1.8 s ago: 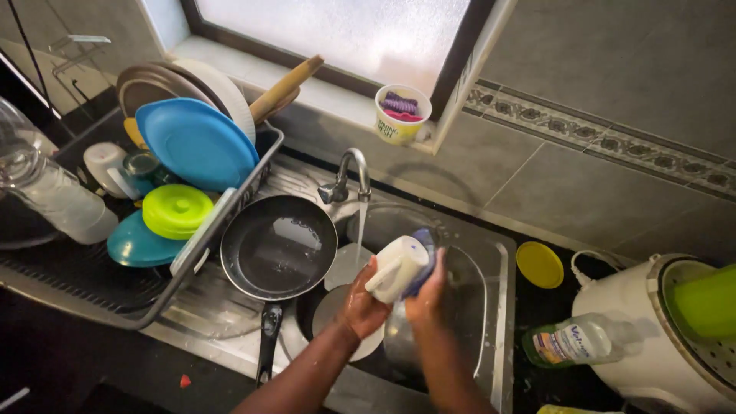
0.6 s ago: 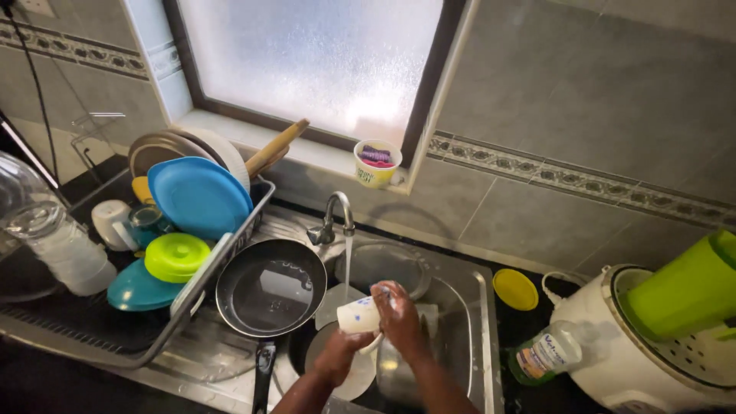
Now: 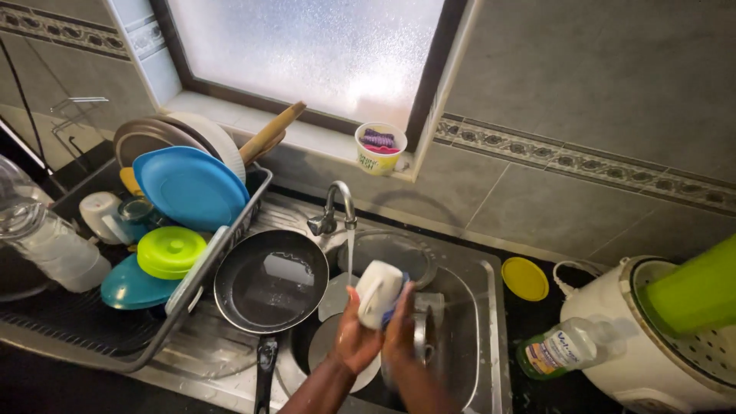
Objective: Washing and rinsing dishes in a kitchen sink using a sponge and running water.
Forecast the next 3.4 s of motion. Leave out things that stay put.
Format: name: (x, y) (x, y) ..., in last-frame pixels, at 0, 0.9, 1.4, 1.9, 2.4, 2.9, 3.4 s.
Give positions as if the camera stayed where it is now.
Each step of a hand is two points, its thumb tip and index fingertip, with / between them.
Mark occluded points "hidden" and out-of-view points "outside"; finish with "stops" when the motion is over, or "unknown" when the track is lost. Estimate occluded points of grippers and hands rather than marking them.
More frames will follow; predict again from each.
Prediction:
white mug with blue flowers: (378, 292) (365, 257) (352, 250) (356, 254) (370, 263) (358, 253) (344, 249)
blue sponge cloth: (397, 299) (380, 287) (387, 287) (422, 294) (481, 349) (481, 384) (480, 398)
left hand: (348, 287)/(387, 276) (345, 247)/(360, 252) (376, 252)/(342, 245) (335, 235)/(353, 240) (367, 247)/(353, 248) (345, 235)/(335, 238) (324, 244)/(352, 247)
right hand: (421, 265)/(392, 266) (373, 264)/(374, 257) (372, 253)/(369, 248) (409, 285)/(400, 274) (486, 336)/(471, 330) (475, 377)/(472, 364) (482, 387)/(471, 379)

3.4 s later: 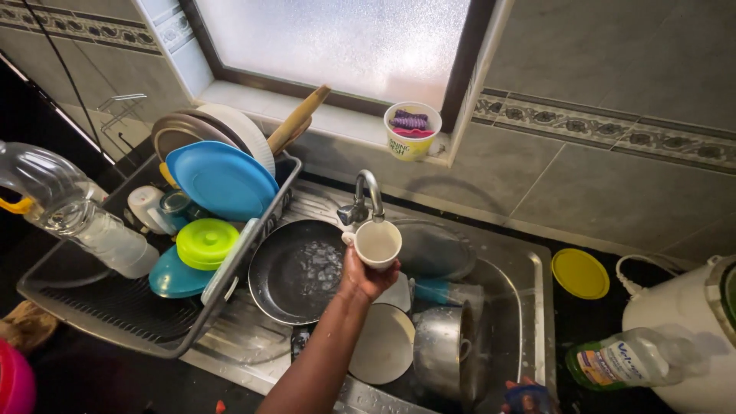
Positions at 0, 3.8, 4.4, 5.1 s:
blue sponge cloth: (527, 398) (536, 398) (489, 367) (508, 352)
right hand: (529, 387)/(517, 376) (535, 391)/(538, 369) (476, 327)/(478, 319) (496, 315)/(500, 319)

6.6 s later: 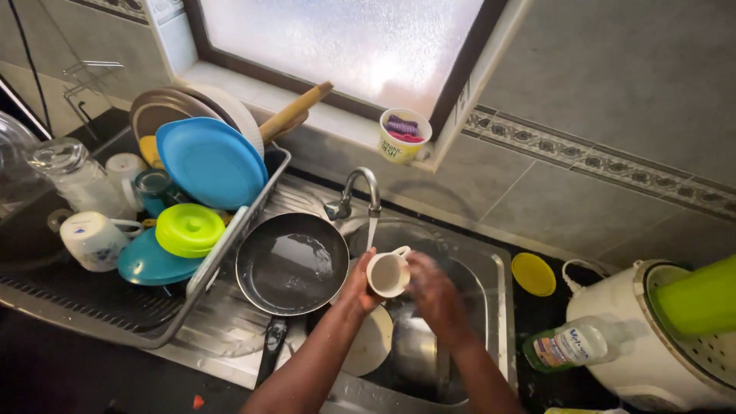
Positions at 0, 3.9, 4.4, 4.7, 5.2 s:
white mug with blue flowers: (389, 274) (388, 295) (369, 272) (387, 277) (383, 274)
left hand: (374, 249)/(389, 258) (391, 276)/(398, 272) (373, 242)/(381, 258) (385, 253)/(391, 248) (371, 267)/(379, 251)

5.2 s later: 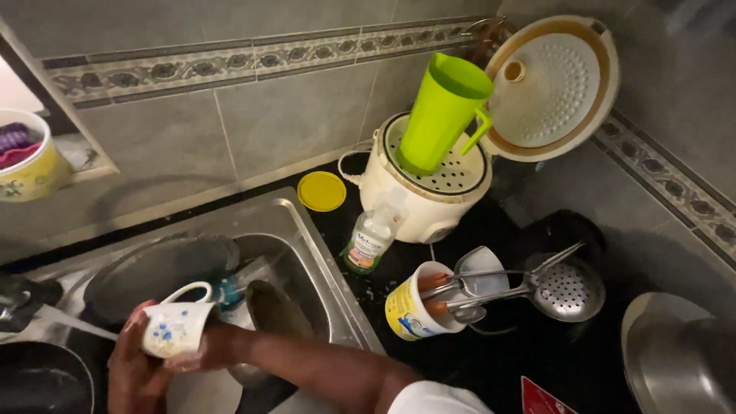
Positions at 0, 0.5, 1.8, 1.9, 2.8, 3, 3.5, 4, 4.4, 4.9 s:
white mug with blue flowers: (176, 328) (169, 348) (164, 352) (147, 329) (143, 324) (143, 328) (153, 340) (162, 333) (111, 322) (106, 321)
blue sponge cloth: hidden (189, 285) (170, 302) (142, 352) (173, 302) (157, 337) (184, 308) (204, 302) (244, 292) hidden
left hand: (150, 338)/(149, 310) (138, 345)/(170, 323) (129, 353)/(158, 328) (122, 348)/(151, 337) (146, 343)/(177, 311) (139, 340)/(172, 305) (191, 339)/(179, 324) (123, 327)/(158, 313) (68, 334)/(89, 317) (41, 352)/(92, 308)
right hand: (162, 359)/(143, 325) (156, 302)/(164, 304) (178, 320)/(157, 297) (160, 363)/(156, 308) (168, 315)/(160, 270) (158, 338)/(148, 289) (156, 296)/(161, 296) (194, 279)/(176, 277) (229, 274)/(226, 252) (302, 323)/(288, 289)

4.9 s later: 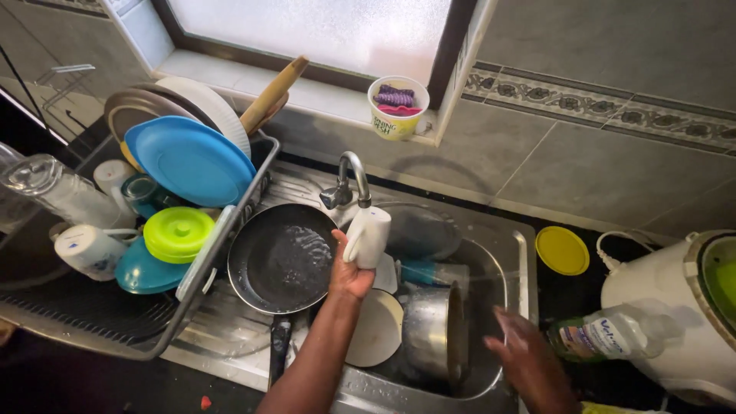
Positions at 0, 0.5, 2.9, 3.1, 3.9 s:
white mug with blue flowers: (367, 237) (367, 252) (374, 249) (368, 243) (385, 208)
left hand: (334, 230)/(364, 222) (347, 242)/(376, 250) (367, 264)/(355, 241) (345, 227)/(355, 236) (380, 183)/(381, 191)
right hand: (486, 345)/(492, 308) (357, 217)/(347, 225) (386, 273)/(381, 255) (376, 240)/(389, 224) (407, 220)/(401, 217)

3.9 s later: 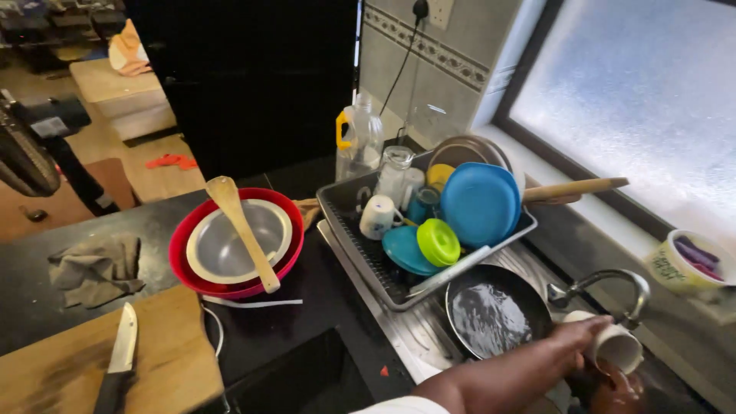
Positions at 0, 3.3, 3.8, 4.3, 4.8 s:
white mug with blue flowers: (607, 342) (358, 192) (350, 199) stops
left hand: (613, 315)/(606, 323) (359, 196)/(354, 184) (403, 225)/(398, 225) (515, 411)/(507, 366) (525, 413)/(519, 407)
right hand: (604, 367)/(602, 360) outside outside outside outside

